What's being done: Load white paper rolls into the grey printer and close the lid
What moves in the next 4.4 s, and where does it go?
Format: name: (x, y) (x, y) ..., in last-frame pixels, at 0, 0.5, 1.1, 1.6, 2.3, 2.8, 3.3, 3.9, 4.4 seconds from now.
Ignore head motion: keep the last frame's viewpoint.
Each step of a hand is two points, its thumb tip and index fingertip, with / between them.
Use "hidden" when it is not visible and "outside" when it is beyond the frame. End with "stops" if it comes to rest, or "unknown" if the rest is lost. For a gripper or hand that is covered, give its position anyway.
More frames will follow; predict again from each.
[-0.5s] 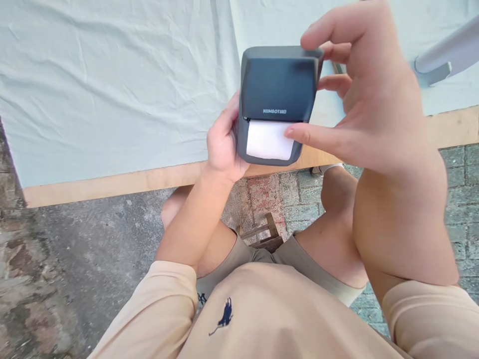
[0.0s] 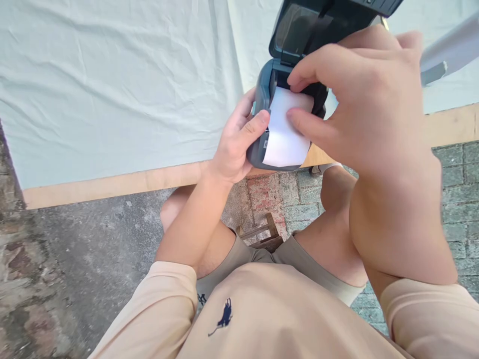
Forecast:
grey label printer: (284, 118) (269, 105) (260, 92) (253, 98) (267, 111) (268, 112) (269, 113) (270, 104) (280, 107)
thin white paper roll with wide black core: (290, 118) (417, 30) (320, 74) (325, 76) stops
thick white paper roll with narrow core: hidden hidden hidden hidden (285, 87) (280, 89) (290, 85) (272, 104) (281, 120)
left hand: (265, 104)/(278, 87) (239, 88)/(266, 89) (208, 79)/(246, 72) (217, 84)/(249, 72) (248, 95)/(258, 79) (245, 88)/(258, 82) (252, 92)/(261, 83) (263, 111)/(257, 82) (267, 141)/(266, 86)
right hand: (298, 116)/(294, 84) outside (321, 96)/(317, 49) unknown

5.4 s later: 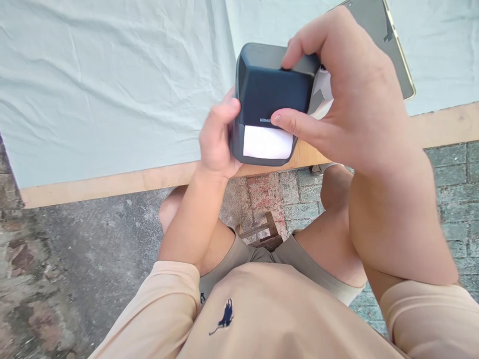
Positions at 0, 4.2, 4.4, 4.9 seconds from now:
thin white paper roll with wide black core: (322, 92) hidden (286, 90) (278, 97)
left hand: (240, 95)/(263, 91) (251, 93)/(259, 84) (252, 94)/(262, 86) (247, 91)/(257, 75)

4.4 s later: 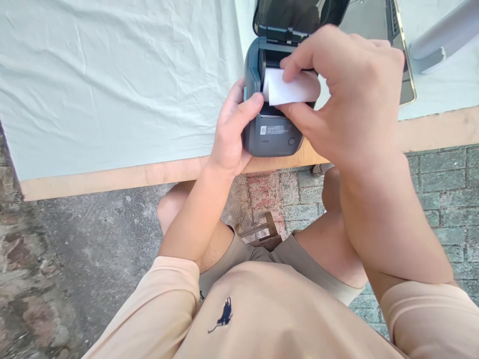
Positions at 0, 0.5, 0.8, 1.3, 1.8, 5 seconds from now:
grey label printer: (274, 108) (275, 103) (278, 98) (279, 97) (289, 101) (245, 91)
thin white paper roll with wide black core: (292, 87) (284, 94) (279, 93) (278, 97) hidden (325, 75)
left hand: (258, 89)/(268, 82) (253, 86)/(263, 70) (269, 95)/(265, 70) (275, 111)/(266, 70) unknown
right hand: (292, 96)/(285, 80) (296, 103)/(285, 108) (283, 117)/(280, 122) (288, 118)/(289, 117) (342, 33)/(328, 2) unknown

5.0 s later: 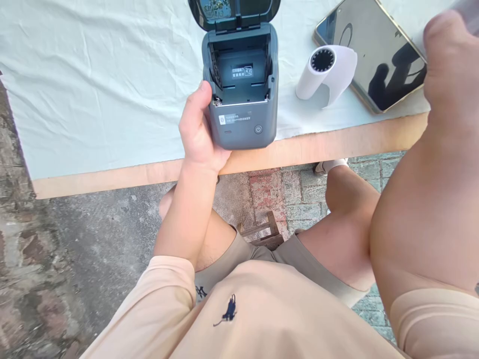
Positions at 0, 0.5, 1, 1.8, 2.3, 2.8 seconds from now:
grey label printer: (241, 90) (241, 90) (251, 101) (243, 94) (254, 83) (252, 96)
thick white paper roll with narrow core: hidden hidden (283, 47) (250, 106) (249, 116) (253, 131)
left hand: (201, 76)/(233, 68) (206, 80)/(233, 76) (225, 95)/(239, 74) (221, 95)/(228, 64) (241, 113)/(224, 56) (244, 133)/(220, 61)

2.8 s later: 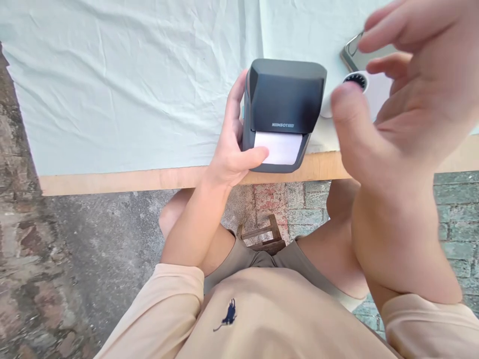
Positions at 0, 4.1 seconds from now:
thin white paper roll with wide black core: (359, 90) (350, 86)
left hand: (272, 152)/(250, 75) (267, 112)/(276, 96)
right hand: (343, 93)/(345, 64) (340, 102)/(369, 45)

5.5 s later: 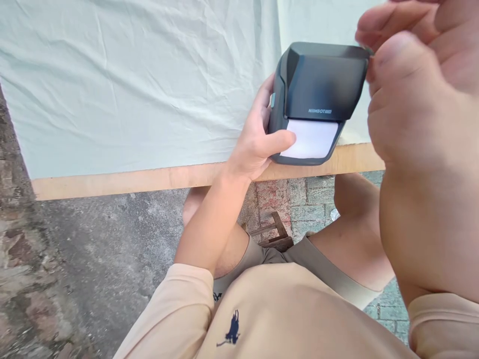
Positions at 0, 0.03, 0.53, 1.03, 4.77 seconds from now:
grey label printer: (316, 105) (314, 104) (310, 106) (314, 109) (314, 116)
thin white paper roll with wide black core: (311, 139) (310, 138) (300, 142) (297, 147) (392, 105)
left hand: (302, 128)/(296, 71) (303, 128)/(295, 70) (270, 97)/(303, 79) (271, 95)/(298, 67) (298, 99)/(311, 81)
right hand: (380, 53)/(372, 8) (361, 73)/(361, 19) (314, 121)/(347, 56) (317, 141)/(346, 57) (337, 111)/(355, 62)

